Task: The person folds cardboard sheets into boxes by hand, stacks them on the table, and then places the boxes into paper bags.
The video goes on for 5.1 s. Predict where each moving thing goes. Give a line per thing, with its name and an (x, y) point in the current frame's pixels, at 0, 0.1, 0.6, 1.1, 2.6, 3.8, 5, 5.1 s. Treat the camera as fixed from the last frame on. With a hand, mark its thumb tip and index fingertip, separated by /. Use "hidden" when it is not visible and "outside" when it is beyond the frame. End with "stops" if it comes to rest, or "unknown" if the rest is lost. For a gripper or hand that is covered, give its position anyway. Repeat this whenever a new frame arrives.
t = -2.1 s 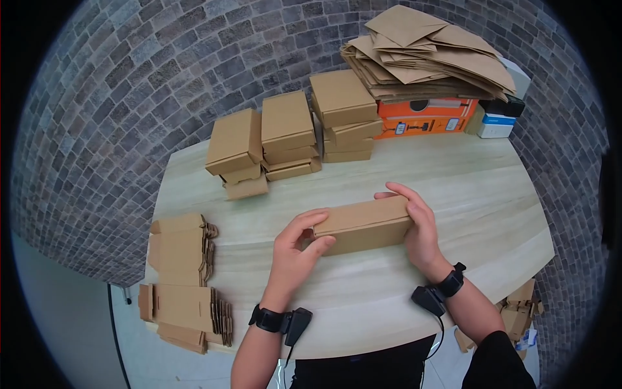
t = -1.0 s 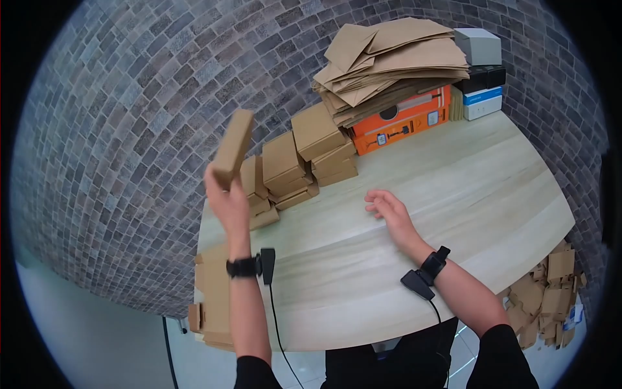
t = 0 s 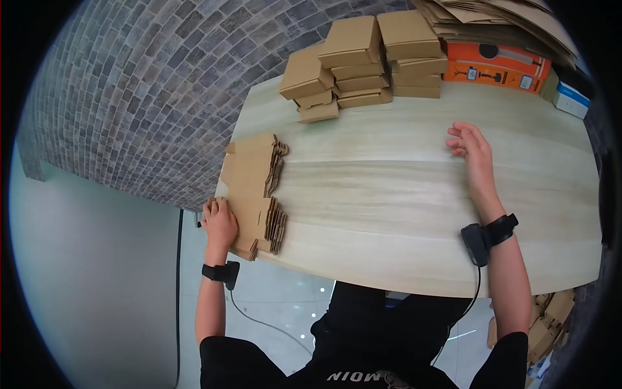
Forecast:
brown cardboard box blank: (247, 194) (247, 195) (246, 193) (231, 172) (410, 170) (412, 185) (407, 174) (415, 160)
left hand: (229, 214)/(223, 202) (227, 215)/(222, 208) (223, 208)/(218, 206) (189, 184)/(199, 165) (361, 154)/(368, 138) (378, 150)/(383, 144) (367, 144)/(381, 145) (358, 135)/(377, 135)
right hand: (465, 127)/(453, 125) (465, 127)/(453, 125) (466, 127)/(454, 126) (456, 134)/(448, 131) (444, 150)/(433, 132) (455, 163)/(445, 147) (414, 166)/(426, 128) (434, 148)/(435, 126)

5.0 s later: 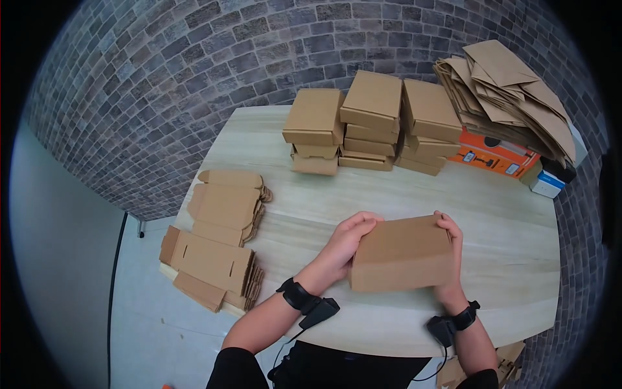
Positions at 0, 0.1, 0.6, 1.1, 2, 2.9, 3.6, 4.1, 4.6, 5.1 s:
brown cardboard box blank: (403, 253) (413, 240) (416, 236) (420, 238) (418, 233) (418, 228) (420, 234) (419, 237) stops
left hand: (372, 218)/(384, 221) (372, 212)/(385, 212) (399, 250)/(382, 201) (400, 255)/(379, 191) (383, 231)/(375, 192) (377, 236)/(372, 197) (392, 247)/(370, 186) (390, 241)/(371, 186) (390, 247)/(384, 216) (392, 240)/(387, 200)
right hand: (425, 255)/(437, 217) (443, 239)/(441, 214) (448, 235)/(443, 213) (453, 237)/(466, 200) (451, 238)/(456, 203) (457, 228)/(458, 204) (449, 237)/(457, 200) (452, 237)/(459, 199) (431, 250)/(439, 226) (449, 236)/(442, 223)

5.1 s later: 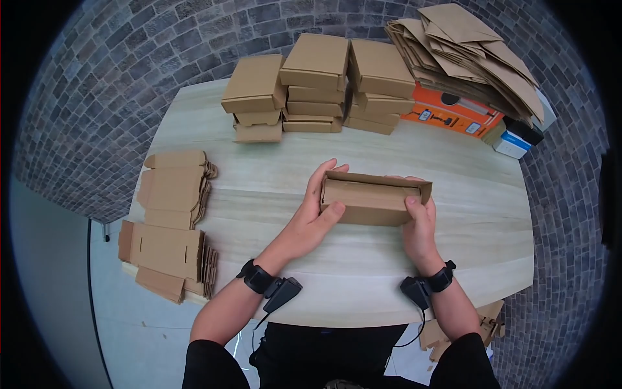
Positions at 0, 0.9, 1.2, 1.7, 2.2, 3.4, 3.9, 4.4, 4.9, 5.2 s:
brown cardboard box blank: (374, 198) (371, 201) (371, 201) (371, 202) (370, 205) (267, 60) (265, 54) (259, 62) stops
left hand: (344, 202)/(335, 160) (322, 187)/(330, 158) (320, 187)/(328, 161) (322, 198)/(328, 171) (336, 220)/(328, 183) (133, 169)/(136, 163) (286, 80)/(256, 52) (271, 75)/(248, 41) (121, 222)/(120, 223) (120, 231)/(120, 229)
right hand: (409, 194)/(400, 181) (402, 197)/(401, 185) (399, 196)/(398, 181) (403, 194)/(402, 177) (409, 198)/(400, 180) (412, 181)/(403, 169) stops

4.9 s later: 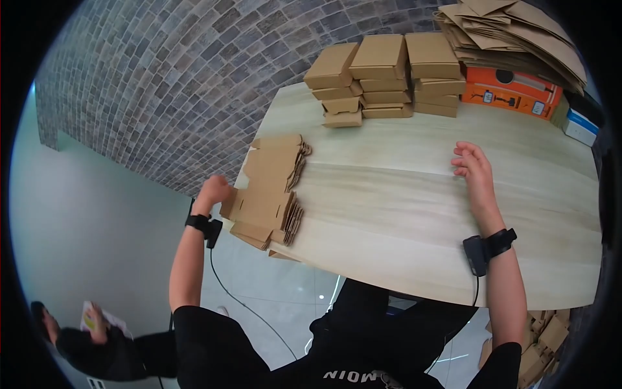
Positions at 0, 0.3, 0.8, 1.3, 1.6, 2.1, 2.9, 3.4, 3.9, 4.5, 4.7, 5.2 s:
brown cardboard box blank: (265, 190) (266, 191) (265, 190) (259, 176) (283, 103) (423, 135) (420, 189) (423, 199) (421, 182) (435, 168) (430, 167) (435, 161)
left hand: (226, 186)/(225, 187) (225, 192)/(225, 191) (232, 190)/(233, 195) (218, 181)/(218, 178) (233, 142)/(219, 112) (379, 155)/(384, 138) (387, 163)/(395, 144) (395, 156)/(402, 142) (387, 150)/(395, 135) (363, 139)/(398, 138) (385, 162)/(387, 130) (403, 171)/(379, 127)
right hand: (465, 150)/(456, 145) (466, 149)/(457, 144) (466, 151)/(458, 145) (465, 150)/(458, 145) (458, 155)/(450, 151) (457, 162)/(449, 138) (463, 174)/(451, 153) (465, 159)/(447, 140) (460, 154)/(450, 125) (445, 166)/(451, 139) (453, 156)/(450, 145) (455, 150)/(466, 123)

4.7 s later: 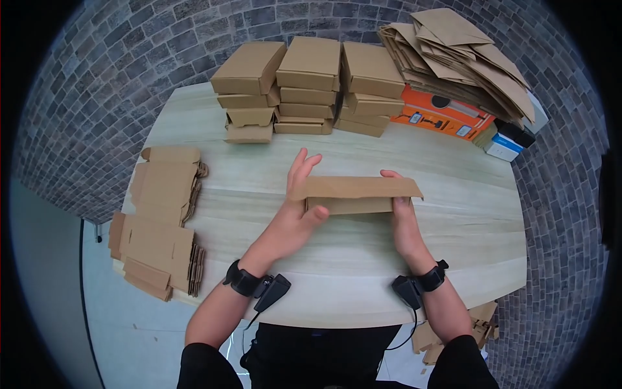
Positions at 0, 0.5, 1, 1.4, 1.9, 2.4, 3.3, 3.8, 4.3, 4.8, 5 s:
brown cardboard box blank: (356, 194) (362, 188) (358, 191) (355, 193) (352, 194) (352, 195) (351, 188) stops
left hand: (326, 207)/(316, 156) (343, 212)/(307, 153) (342, 209)/(298, 145) (333, 202)/(298, 142) (333, 200)/(298, 139) (320, 193)/(306, 142) (304, 187)/(299, 166) (300, 182)/(296, 169) (298, 181)/(296, 168) (305, 183)/(305, 163) (306, 191)/(309, 166)
right hand: (396, 190)/(384, 173) (403, 187)/(409, 154) (399, 193)/(407, 154) (400, 190)/(395, 160) (402, 190)/(393, 160) (397, 190)/(394, 158) (396, 189)/(397, 156) (389, 194)/(397, 157) (387, 197)/(393, 157) (391, 192)/(392, 157) (396, 192)/(390, 163)

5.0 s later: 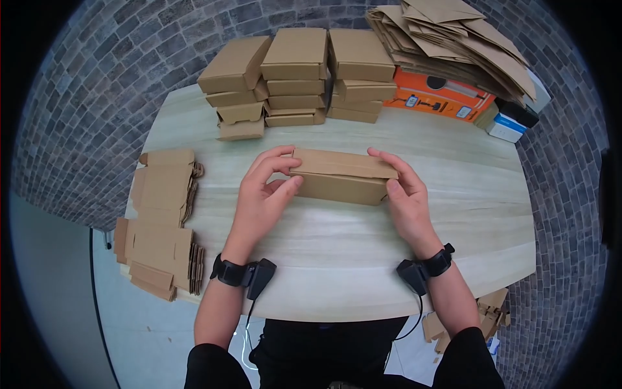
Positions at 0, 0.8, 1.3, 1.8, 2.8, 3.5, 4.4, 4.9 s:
brown cardboard box blank: (343, 176) (317, 183) (283, 20) (290, 39) stops
brown cardboard box blank: (160, 224) (160, 224) (160, 224) (160, 224) (155, 223) (128, 213) (344, 175) (352, 206)
left hand: (297, 184)/(298, 158) (305, 202)/(303, 168) (298, 33)/outside (140, 177)/(131, 175) (131, 238)/(130, 238) (82, 219)/(86, 183) (296, 195)/(307, 165) (315, 184)/(312, 172)
right hand: (390, 179)/(382, 149) (434, 163)/(420, 139) (430, 160)/(413, 150) (424, 157)/(407, 150) (419, 159)/(409, 150) (408, 163)/(397, 155) (398, 198)/(383, 161) (390, 176)/(376, 160)

